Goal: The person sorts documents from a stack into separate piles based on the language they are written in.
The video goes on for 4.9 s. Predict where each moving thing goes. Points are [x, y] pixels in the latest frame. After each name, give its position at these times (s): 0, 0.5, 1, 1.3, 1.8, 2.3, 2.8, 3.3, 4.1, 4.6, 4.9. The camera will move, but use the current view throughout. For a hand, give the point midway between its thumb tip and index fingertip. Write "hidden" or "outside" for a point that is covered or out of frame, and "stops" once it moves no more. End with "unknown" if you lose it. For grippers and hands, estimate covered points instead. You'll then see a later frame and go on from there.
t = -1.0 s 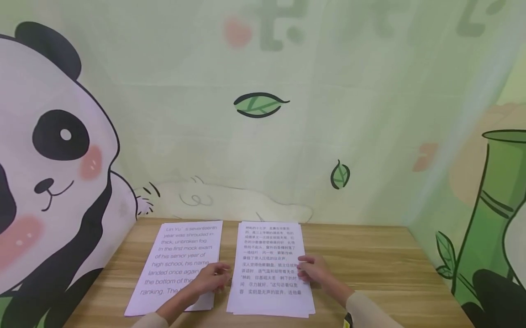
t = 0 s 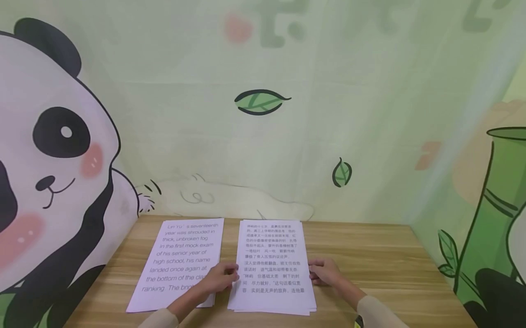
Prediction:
white sheet with Chinese text: [272, 262] [272, 262] [272, 262] [272, 261] [275, 258] [284, 254] [300, 253] [317, 253] [343, 256] [357, 263] [362, 266]
left hand: [238, 262] [239, 260] [238, 262] [238, 263] [240, 261] [249, 260] [264, 261] [280, 262] [304, 263] [318, 266] [321, 268]
right hand: [303, 257] [302, 255] [300, 257] [300, 259] [303, 256] [312, 254] [327, 253] [343, 254] [368, 258] [376, 262] [379, 264]

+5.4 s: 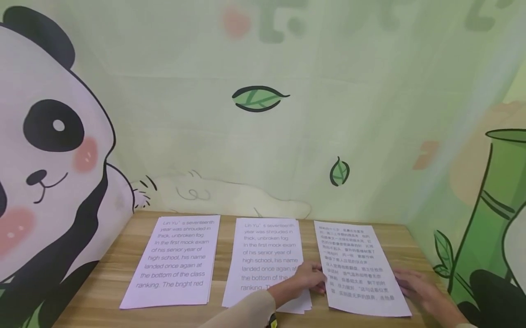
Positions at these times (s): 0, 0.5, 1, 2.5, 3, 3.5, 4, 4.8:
left hand: [318, 265] [312, 263] [288, 255] [230, 260] stops
right hand: [379, 264] [384, 264] [370, 260] [300, 262] [298, 261] [298, 257] [295, 258] [294, 260]

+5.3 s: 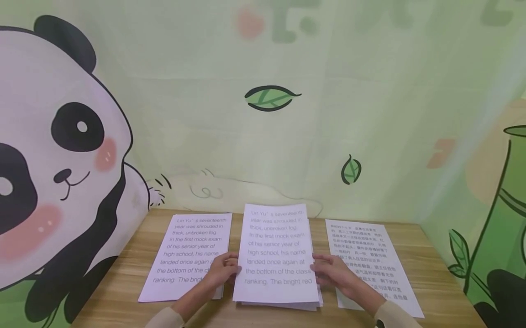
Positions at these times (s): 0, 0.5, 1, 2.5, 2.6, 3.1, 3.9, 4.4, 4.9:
white sheet with English text: [275, 251] [266, 246] [251, 246] [207, 248] [203, 250] [194, 256] stops
left hand: [239, 254] [229, 251] [216, 249] [173, 248] [172, 250] [164, 253] [153, 250] [188, 240] [223, 247]
right hand: [305, 253] [296, 248] [282, 249] [239, 252] [236, 252] [229, 252] [233, 253] [263, 243] [300, 243]

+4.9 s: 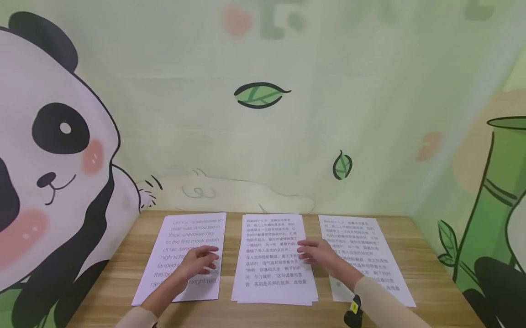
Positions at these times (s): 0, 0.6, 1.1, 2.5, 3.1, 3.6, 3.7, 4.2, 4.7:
white sheet with Chinese text: [273, 255] [273, 255] [273, 255] [280, 254] [280, 248] [281, 242] [283, 242] [290, 243] [303, 249]
left hand: [217, 247] [233, 255] [238, 254] [242, 257] [241, 254] [242, 249] [243, 248] [250, 249] [263, 255]
right hand: [294, 240] [306, 247] [302, 250] [303, 248] [306, 239] [308, 238] [309, 238] [316, 241] [329, 247]

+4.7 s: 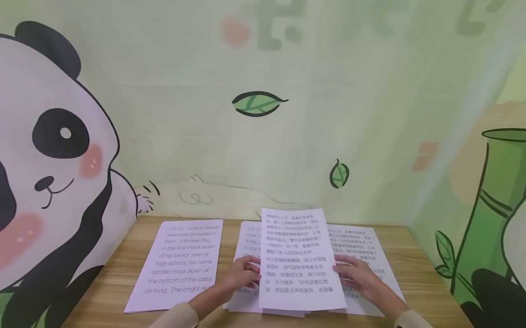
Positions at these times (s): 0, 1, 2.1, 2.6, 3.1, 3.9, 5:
white sheet with Chinese text: [298, 257] [344, 263] [364, 269] [360, 267] stops
left hand: [259, 262] [301, 265] [324, 267] [311, 263] [273, 255] [237, 253] [234, 264]
right hand: [325, 255] [368, 262] [388, 265] [390, 267] [382, 264] [339, 261] [304, 266]

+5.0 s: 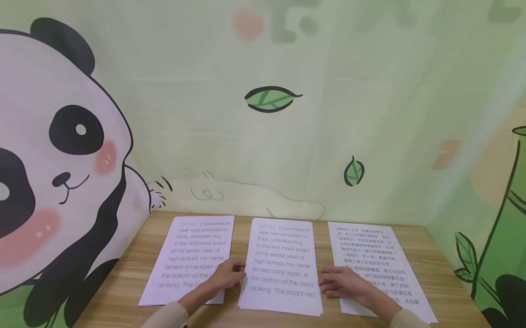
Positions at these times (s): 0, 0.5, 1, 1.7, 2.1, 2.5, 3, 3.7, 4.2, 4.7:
white sheet with English text: [282, 262] [282, 262] [284, 264] [287, 265] [284, 262] [278, 258] [270, 255] [258, 253] [246, 251] [229, 248]
left hand: [245, 261] [246, 259] [248, 259] [251, 264] [247, 262] [241, 260] [233, 257] [221, 255] [210, 253] [195, 249]
right hand: [316, 265] [313, 264] [312, 261] [313, 265] [312, 260] [308, 258] [300, 258] [289, 255] [277, 254] [261, 250]

